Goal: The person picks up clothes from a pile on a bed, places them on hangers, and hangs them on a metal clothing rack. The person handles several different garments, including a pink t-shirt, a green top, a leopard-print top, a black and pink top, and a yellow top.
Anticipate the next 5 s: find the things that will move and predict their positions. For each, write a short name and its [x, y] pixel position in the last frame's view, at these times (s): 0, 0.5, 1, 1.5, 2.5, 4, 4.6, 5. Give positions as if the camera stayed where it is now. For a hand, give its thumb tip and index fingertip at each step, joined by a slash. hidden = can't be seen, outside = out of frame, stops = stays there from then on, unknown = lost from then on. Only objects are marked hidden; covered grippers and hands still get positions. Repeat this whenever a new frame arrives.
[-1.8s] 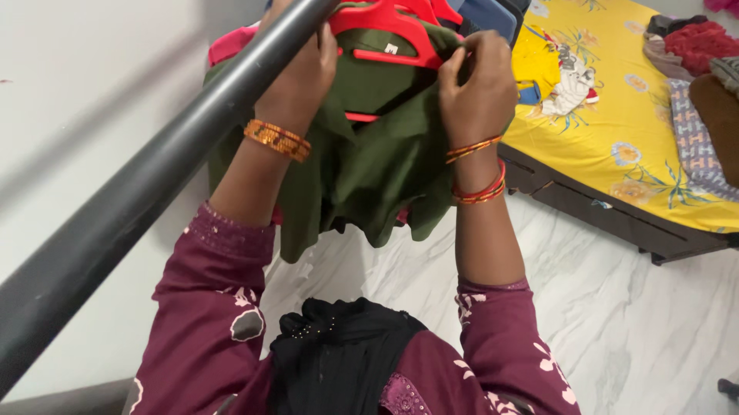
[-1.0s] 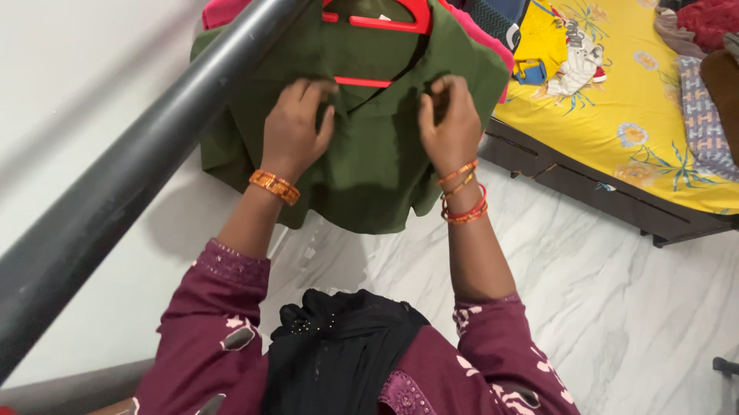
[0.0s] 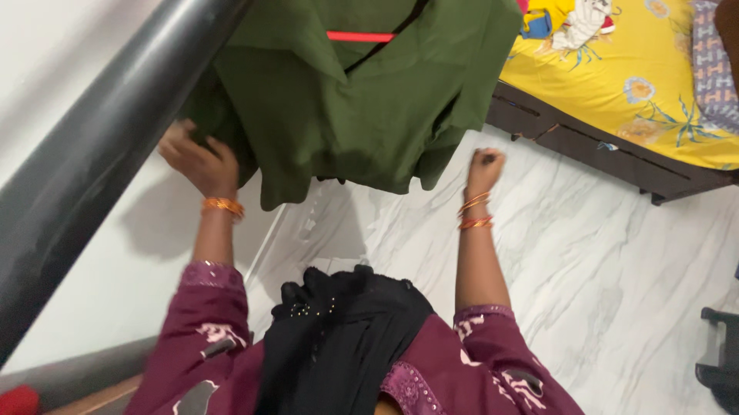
green top on red hanger: [346, 98] [332, 113] [322, 113] [317, 117] [350, 156] hidden hidden hidden
left hand: [212, 145]/[192, 129] [268, 136]/[256, 123] [269, 176]/[262, 170] [299, 213]/[285, 215] [508, 121]/[510, 123] [545, 18]/[547, 23] outside outside
right hand: [477, 147]/[484, 147] [417, 152]/[427, 146] [417, 191]/[423, 186] [429, 227]/[428, 223] [500, 149]/[498, 147] [553, 32]/[548, 33] [572, 1]/[565, 5] [576, 7]/[568, 10]

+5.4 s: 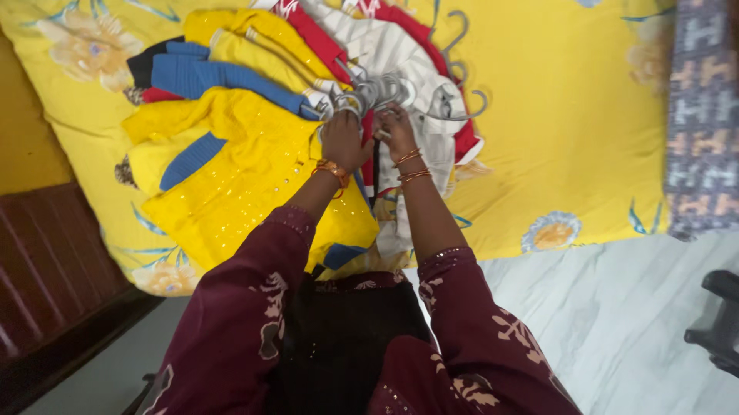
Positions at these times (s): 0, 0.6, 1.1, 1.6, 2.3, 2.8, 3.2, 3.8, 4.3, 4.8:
bunch of colourful tops on grey hangers: [254, 150] [249, 158] [238, 156] [227, 188] [243, 180] [249, 169] [245, 169] [235, 175] [205, 181] [122, 207]
leopard-print top on white hanger: [125, 173] [125, 173] [125, 173] [125, 173] [125, 173] [125, 173] [125, 173] [332, 147] [313, 147] [254, 171]
left hand: [371, 142]/[352, 113] [366, 124]/[354, 110] [322, 126]/[306, 128] [178, 181]/[188, 181] [237, 162]/[240, 167] [262, 153]/[265, 154] [252, 173]/[246, 146] [202, 185]/[198, 164] [111, 221]/[113, 192] outside
right hand: [386, 113]/[389, 104] [371, 124]/[381, 106] [322, 170]/[323, 138] [248, 244]/[251, 216] [371, 129]/[395, 124] [326, 144]/[343, 139] [273, 189]/[278, 175] [368, 124]/[383, 112] [346, 126]/[351, 126] [288, 182]/[293, 177]

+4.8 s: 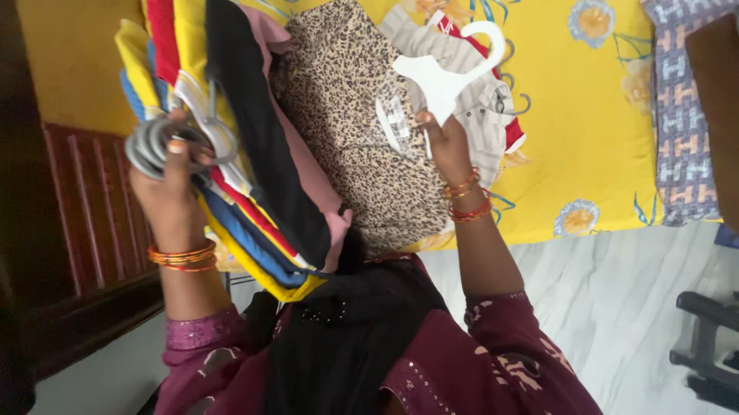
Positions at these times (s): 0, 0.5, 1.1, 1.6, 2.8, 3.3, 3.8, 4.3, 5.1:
bunch of colourful tops on grey hangers: [237, 150] [226, 194] [308, 190] [286, 144] [255, 125] stops
leopard-print top on white hanger: [358, 133] [486, 169] [568, 186] [587, 124] [614, 131] [549, 189] [430, 334] outside outside
left hand: [178, 137]/[179, 118] [115, 195]/[129, 169] [313, 146]/[312, 156] [373, 75]/[354, 87] [443, 94]/[442, 59] outside outside outside outside
right hand: [426, 116]/[422, 119] [674, 134]/[667, 122] outside outside outside outside [646, 391]/[622, 355] outside outside

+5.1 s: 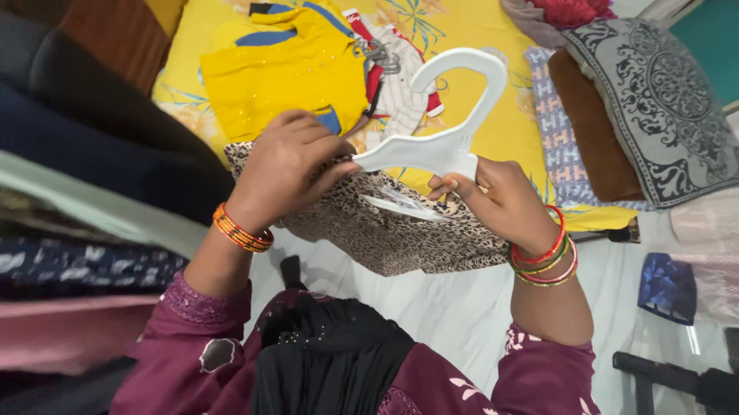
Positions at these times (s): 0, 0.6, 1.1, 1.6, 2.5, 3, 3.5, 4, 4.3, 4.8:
leopard-print top on white hanger: [387, 225] [332, 334] outside outside outside outside outside outside outside outside
left hand: [358, 168]/[345, 153] [313, 270]/[305, 251] [223, 406]/[208, 381] outside outside outside outside unknown
right hand: [451, 175]/[440, 177] [404, 266]/[395, 249] [316, 393]/[309, 362] outside outside outside outside outside outside outside

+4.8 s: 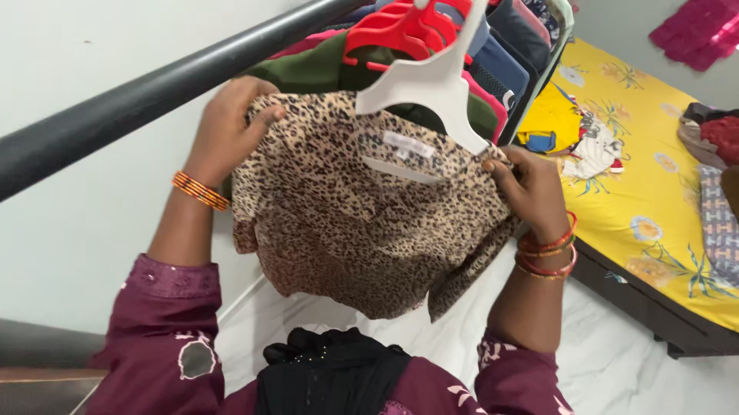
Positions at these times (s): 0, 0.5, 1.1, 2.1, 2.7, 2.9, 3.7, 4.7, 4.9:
leopard-print top on white hanger: [364, 207] [359, 195] [367, 207] [370, 203] [366, 207] [366, 206] [380, 200] [372, 196] [370, 196]
left hand: [284, 110]/[269, 93] [275, 98]/[259, 95] [275, 93]/[265, 89] [292, 82]/[287, 64] [363, 99]/[342, 83] [355, 95]/[346, 83] [377, 107]/[372, 92] [266, 98]/[261, 85] [262, 118]/[259, 108]
right hand: [488, 163]/[491, 163] [482, 153]/[487, 147] [485, 177]/[494, 167] [501, 196]/[509, 182] [468, 160]/[500, 166] [474, 163]/[491, 165] [471, 153]/[484, 157] [508, 220]/[512, 210] [504, 229]/[505, 222]

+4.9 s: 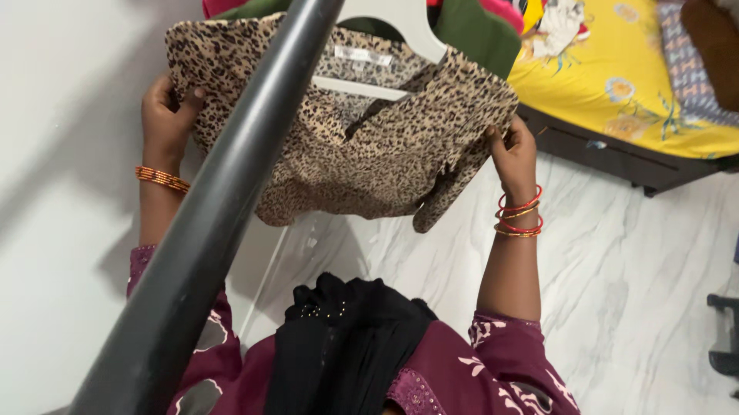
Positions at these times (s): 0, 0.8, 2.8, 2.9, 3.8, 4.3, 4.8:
leopard-print top on white hanger: [346, 138] [348, 152] [438, 87] [438, 87] hidden hidden hidden
left hand: [203, 90]/[196, 81] [220, 164]/[212, 157] [589, 224]/[599, 252] [591, 214]/[597, 239] [513, 132]/[506, 150] [477, 143]/[466, 147] [468, 93]/[459, 98]
right hand: [489, 127]/[489, 119] [466, 220]/[466, 215] [527, 184]/[525, 182] [528, 173]/[526, 171] [521, 112]/[516, 113] [538, 76]/[532, 79] [526, 46]/[523, 49]

